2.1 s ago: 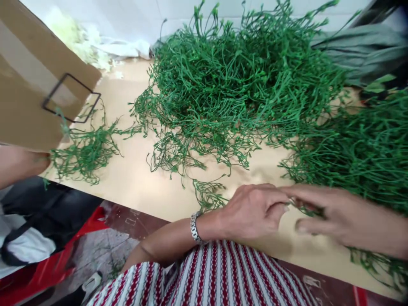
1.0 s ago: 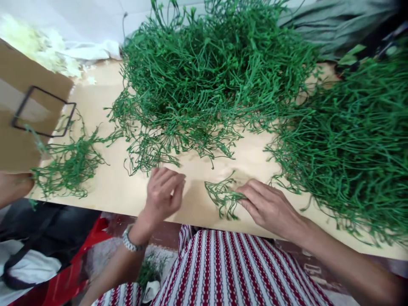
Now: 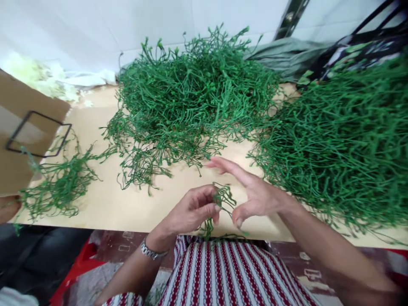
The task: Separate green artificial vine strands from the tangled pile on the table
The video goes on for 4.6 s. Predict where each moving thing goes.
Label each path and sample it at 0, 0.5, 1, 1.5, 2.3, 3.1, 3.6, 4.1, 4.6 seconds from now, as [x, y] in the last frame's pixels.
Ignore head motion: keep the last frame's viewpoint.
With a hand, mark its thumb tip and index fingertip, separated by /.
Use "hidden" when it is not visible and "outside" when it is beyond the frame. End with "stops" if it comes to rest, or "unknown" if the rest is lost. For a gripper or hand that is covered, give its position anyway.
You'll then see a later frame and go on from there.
small bunch of green vine strands: [219, 202] [234, 197] [232, 192] [233, 191] [256, 204] [229, 192] [228, 191] [210, 194] [224, 191]
left hand: [224, 205]/[217, 206] [227, 200]/[230, 207] [230, 194]/[228, 195] [230, 191]/[223, 197] [224, 224]/[204, 222] [227, 186]/[227, 188] [226, 189]/[223, 191] [212, 180]/[209, 188] [225, 178]/[222, 182]
right hand: [232, 227]/[215, 160] [226, 209]/[222, 201] [229, 197]/[228, 203] [231, 196]/[227, 190] [263, 205]/[273, 220] [223, 194]/[224, 197] [227, 196]/[226, 198] [247, 197]/[244, 198] [224, 193]/[228, 202]

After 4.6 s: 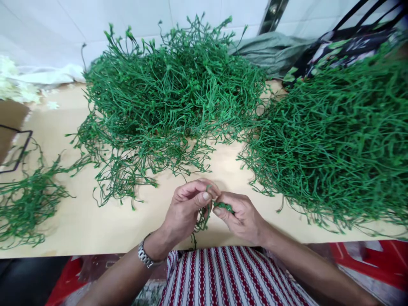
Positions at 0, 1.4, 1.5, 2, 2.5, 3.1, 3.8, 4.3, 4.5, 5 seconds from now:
small bunch of green vine strands: [213, 209] [231, 191] [231, 190] [232, 194] [227, 199] [231, 236] [226, 202] [238, 250] [239, 217] [233, 205]
left hand: [213, 194]/[211, 197] [215, 194]/[216, 201] [216, 193]/[215, 199] [213, 192]/[215, 199] [223, 201]/[218, 207] [216, 246]/[208, 258] [223, 202]/[215, 214] unknown
right hand: [214, 207]/[219, 216] [221, 196]/[225, 191] [221, 198]/[222, 189] [224, 196]/[226, 196] [222, 202]/[222, 197] [228, 249]/[230, 249] [221, 206]/[222, 203] [251, 243]/[255, 246] [246, 215]/[239, 220] [225, 208]/[228, 212]

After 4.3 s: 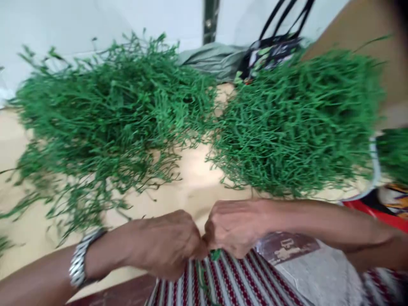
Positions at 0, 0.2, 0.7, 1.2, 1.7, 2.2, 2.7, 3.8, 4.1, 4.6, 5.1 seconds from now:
small bunch of green vine strands: [209, 257] [204, 224] [198, 212] [221, 202] [188, 201] [185, 210] [192, 207] [204, 243] [202, 247] [179, 211] [179, 215]
right hand: [221, 245]/[224, 248] [213, 218]/[207, 225] [193, 216]/[196, 220] [215, 209]/[219, 216] [181, 208]/[183, 205] [180, 212]/[183, 209] [184, 213]/[189, 211] [211, 230]/[214, 238] [216, 225]/[217, 236] [171, 226]/[171, 212] [175, 220]/[178, 219]

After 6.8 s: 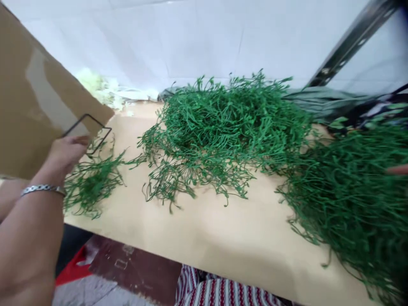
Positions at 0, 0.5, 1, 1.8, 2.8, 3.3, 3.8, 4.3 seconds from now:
large tangled pile of green vines: [229, 126] [229, 126] [229, 126] [222, 124] [225, 126] [232, 130] [238, 139] [236, 125]
left hand: [92, 149]/[91, 140] [136, 131]/[136, 126] [234, 170]/[239, 158] [217, 177]/[223, 165] [186, 123]/[190, 117] [240, 200]/[244, 188] [195, 171]/[193, 158] [193, 181]/[196, 160]

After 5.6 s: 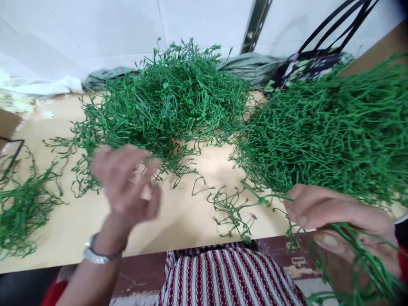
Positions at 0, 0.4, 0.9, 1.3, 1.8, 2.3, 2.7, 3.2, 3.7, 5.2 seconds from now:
loose cluster of green vine strands: hidden [221, 207] [216, 203] [211, 203] [246, 202] [230, 203] [221, 200] [224, 212] [214, 204] [210, 212]
left hand: [159, 179]/[166, 166] [180, 168]/[187, 159] [190, 191]/[194, 195] [154, 214]/[161, 217] [220, 190]/[228, 180] [219, 175]/[221, 181] [206, 177]/[206, 182] [215, 198]/[224, 184] [206, 192]/[212, 191] [220, 188]/[224, 191]

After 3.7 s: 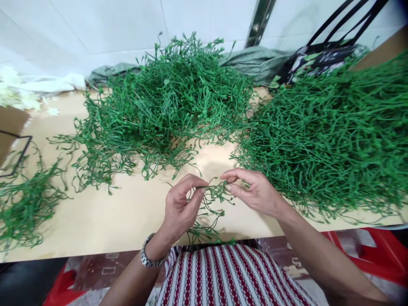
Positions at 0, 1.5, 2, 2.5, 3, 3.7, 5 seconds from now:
loose cluster of green vine strands: [212, 202] [208, 211] [204, 214] [201, 225] [199, 219] [199, 215] [198, 227]
left hand: [204, 190]/[210, 189] [218, 186]/[222, 189] [211, 189]/[215, 195] [201, 203]/[201, 214] [212, 194]/[215, 200] [211, 187]/[208, 190] [201, 181]/[197, 184]
right hand: [229, 185]/[223, 179] [214, 192]/[203, 181] [222, 185]/[216, 183] [246, 174]/[241, 181] [217, 197]/[214, 197] [214, 184]/[212, 189] [215, 210]/[219, 218]

